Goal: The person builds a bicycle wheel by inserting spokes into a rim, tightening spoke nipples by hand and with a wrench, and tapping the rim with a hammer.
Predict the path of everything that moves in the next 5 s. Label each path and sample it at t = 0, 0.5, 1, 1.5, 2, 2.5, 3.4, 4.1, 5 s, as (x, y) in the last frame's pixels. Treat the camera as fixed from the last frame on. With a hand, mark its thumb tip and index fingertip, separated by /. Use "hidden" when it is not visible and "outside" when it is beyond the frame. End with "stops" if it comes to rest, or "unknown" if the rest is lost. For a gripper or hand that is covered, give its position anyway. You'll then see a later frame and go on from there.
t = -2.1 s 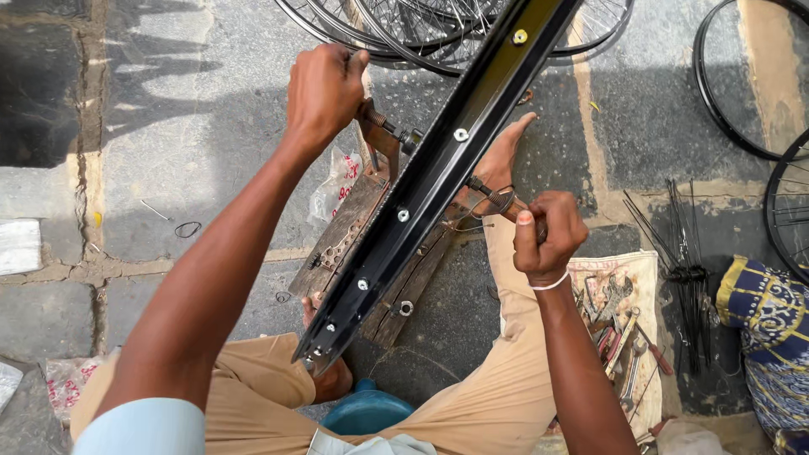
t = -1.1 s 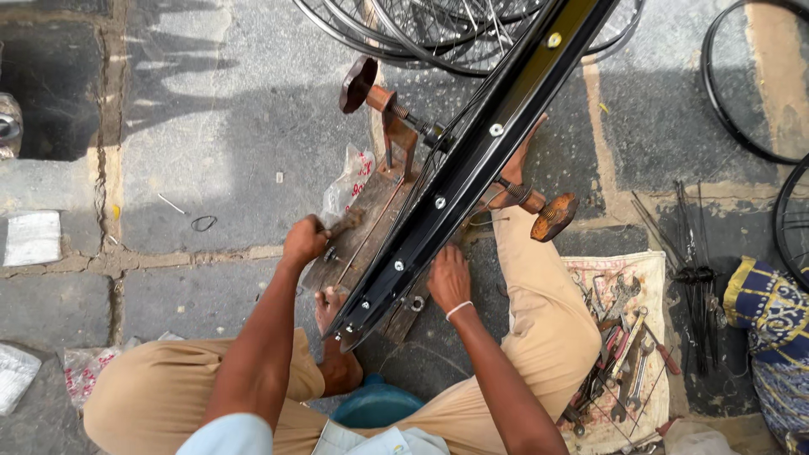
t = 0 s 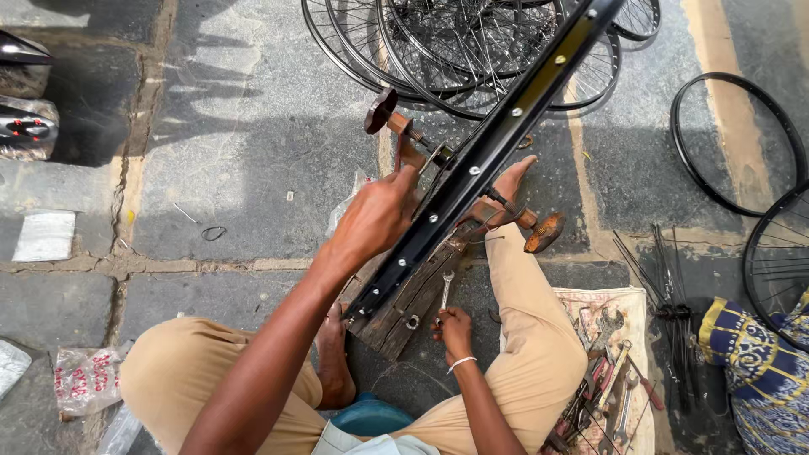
flat multi-hole spanner: (425, 164) hidden hidden hidden (436, 170) hidden hidden hidden (435, 178)
silver open-ended wrench: (446, 292) (443, 292) (477, 312) (494, 206) (492, 200) (469, 265) (478, 215) (488, 224) (469, 209)
left hand: (409, 192)/(406, 187) (415, 188)/(412, 177) (410, 192)/(411, 184) (423, 190)/(416, 197) (411, 191)/(407, 188) (416, 191)/(413, 188) (425, 195)/(424, 159) (419, 196)/(417, 163) (427, 195)/(425, 162)
right hand: (441, 313)/(438, 314) (439, 310)/(435, 310) (486, 298)/(482, 300) (488, 216)/(504, 195) (487, 214)/(521, 186) (456, 261)/(447, 249) (472, 219)/(459, 210) (480, 253)/(486, 237) (475, 212)/(464, 216)

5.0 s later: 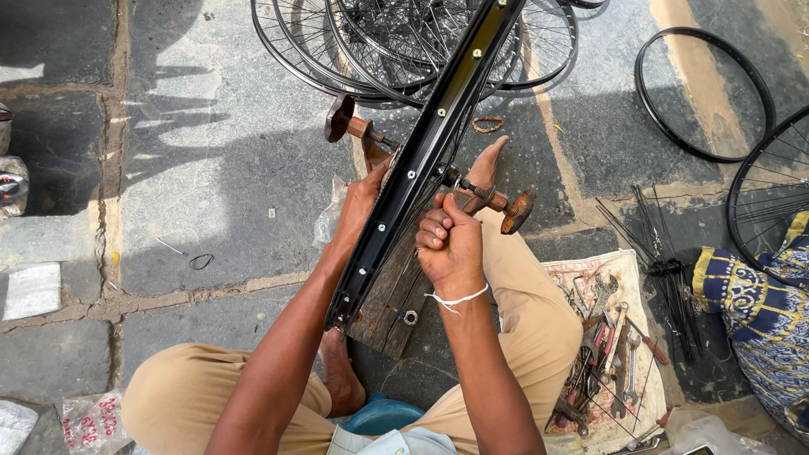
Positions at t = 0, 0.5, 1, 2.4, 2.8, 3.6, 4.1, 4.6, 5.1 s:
black spoked bicycle wheel: (423, 162) (423, 162) (423, 162) (399, 189) (393, 187) (392, 182) (396, 183) (380, 191) (370, 191)
silver open-ended wrench: (442, 192) (448, 193) (439, 187) (392, 265) stops
round metal spoke key: (410, 317) (410, 317) (410, 317) (401, 308) (398, 308) (426, 291) (417, 283) (398, 284) (388, 283)
left hand: (401, 185)/(396, 153) (394, 170)/(395, 156) (394, 173)/(391, 157) (256, 249)/(265, 252) (339, 334)/(314, 305) (339, 322)/(319, 305) (347, 298)/(325, 285) (313, 329)/(313, 319) (333, 330)/(330, 325)
right hand: (451, 196)/(441, 201) (471, 168)/(456, 173) (433, 191)/(415, 216) (402, 309)/(408, 301) (401, 317)/(404, 307) (420, 297)/(425, 296) (408, 296)/(415, 282) (384, 281)/(402, 290) (367, 277)/(393, 295)

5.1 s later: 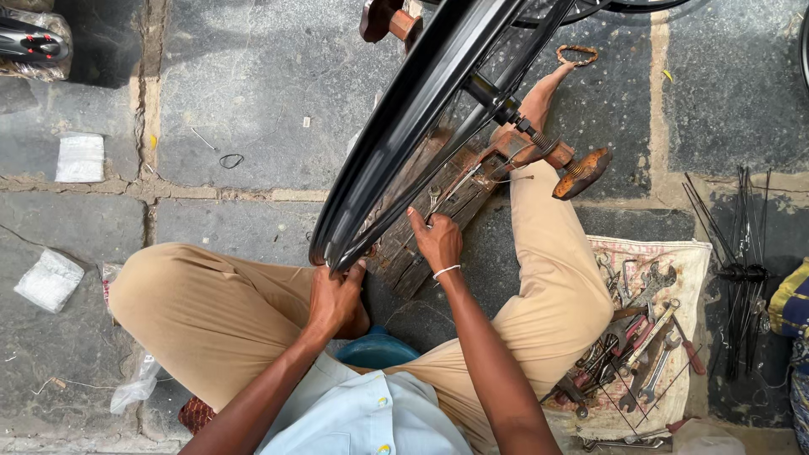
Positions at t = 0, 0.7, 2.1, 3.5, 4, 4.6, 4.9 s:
black spoked bicycle wheel: (430, 116) (438, 119) (517, 49) (464, 88) stops
round metal spoke key: (430, 224) (431, 222) (420, 230) (458, 262) (410, 257) (364, 263) (352, 262)
left hand: (360, 262)/(359, 256) (367, 258)/(361, 246) (391, 252)/(368, 204) (385, 185)/(390, 180) (402, 190)/(381, 192) stops
right hand: (409, 212)/(432, 237) (412, 211)/(433, 234) (380, 214)/(385, 185) (457, 269)/(453, 262) (407, 268)/(406, 261) (342, 264)/(365, 262) (338, 244)/(348, 243)

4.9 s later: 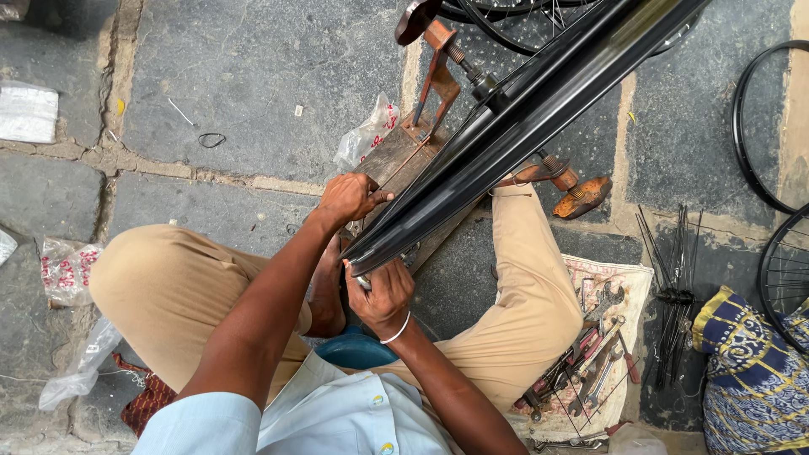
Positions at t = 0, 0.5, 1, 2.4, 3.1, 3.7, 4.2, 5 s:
black spoked bicycle wheel: (518, 129) (518, 134) (518, 141) (516, 118) (584, 92) (598, 108) (592, 96) (502, 128)
round metal spoke key: (362, 281) (370, 279) (372, 300) (410, 249) (461, 244) (516, 250) (501, 241) (476, 278)
left hand: (397, 198)/(371, 199) (394, 200)/(364, 209) (395, 199)/(371, 201) (348, 230)/(342, 251) (436, 247)/(431, 214) (368, 223)/(452, 213) (487, 248)/(478, 212) (380, 181)/(382, 177)
right hand: (347, 261)/(359, 261) (364, 259)/(373, 264) (344, 276)/(375, 299) (408, 260)/(413, 232) (436, 207)/(433, 193) (464, 243)/(469, 220) (479, 235)/(483, 210) (477, 290)/(477, 285)

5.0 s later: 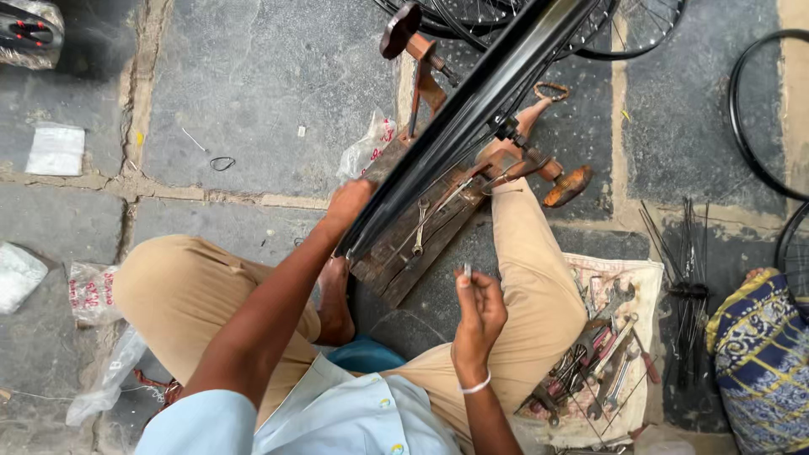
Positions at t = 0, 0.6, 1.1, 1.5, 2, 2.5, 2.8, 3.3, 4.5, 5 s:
black spoked bicycle wheel: (468, 120) (468, 120) (468, 120) (474, 123) (478, 125) (455, 137) (450, 140) (447, 134) (526, 84) (534, 73)
round metal spoke key: (466, 272) (405, 274) (371, 267) (357, 276) (360, 279) (354, 284) (350, 288) (363, 272) (433, 241) (481, 217)
left hand: (376, 190)/(378, 186) (391, 204)/(376, 194) (389, 203)/(375, 195) (386, 202)/(376, 196) (388, 202)/(376, 195) (378, 197)/(374, 194) (378, 197)/(374, 193) (369, 199)/(360, 202) (407, 220)/(400, 193) (433, 186)/(423, 174)
right hand: (467, 282)/(467, 279) (400, 284)/(405, 281) (365, 275)/(372, 265) (341, 262)/(362, 270) (355, 261)/(363, 262) (330, 270)/(357, 284) (336, 271)/(357, 289) (359, 264)/(370, 270) (416, 217)/(438, 205) (426, 205)/(435, 166)

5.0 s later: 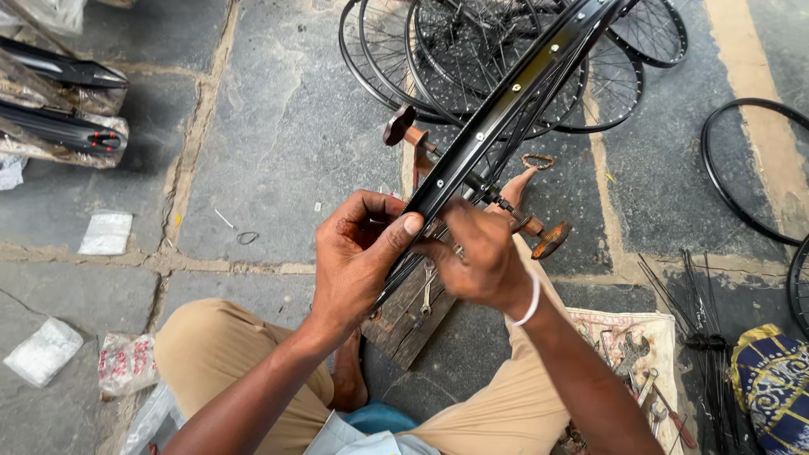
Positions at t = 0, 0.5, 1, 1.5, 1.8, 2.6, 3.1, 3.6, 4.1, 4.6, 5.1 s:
black spoked bicycle wheel: (493, 142) (468, 152) (438, 196) (432, 202) (434, 201) (439, 200) (441, 200) (438, 198) (444, 197) (432, 205) (434, 201)
round metal spoke key: (458, 250) (491, 213) hidden hidden hidden hidden hidden hidden hidden hidden (381, 309)
left hand: (413, 222)/(407, 215) (368, 244)/(373, 225) (324, 309)/(330, 308) (362, 336)/(350, 315) (364, 335)/(350, 313) (367, 324)/(360, 307) (367, 324)/(362, 306) (356, 322)/(349, 313) (402, 279)/(374, 230) (364, 322)/(360, 310) (350, 338)/(332, 293)
right hand: (412, 242)/(418, 211) (480, 229)/(486, 216) (404, 288)/(425, 315) (399, 289)/(418, 312) (401, 289)/(419, 311) (399, 290)/(419, 313) (400, 292)/(419, 313) (399, 290)/(420, 312) (400, 288)/(421, 310) (400, 287)/(422, 311) (381, 324)/(387, 302)

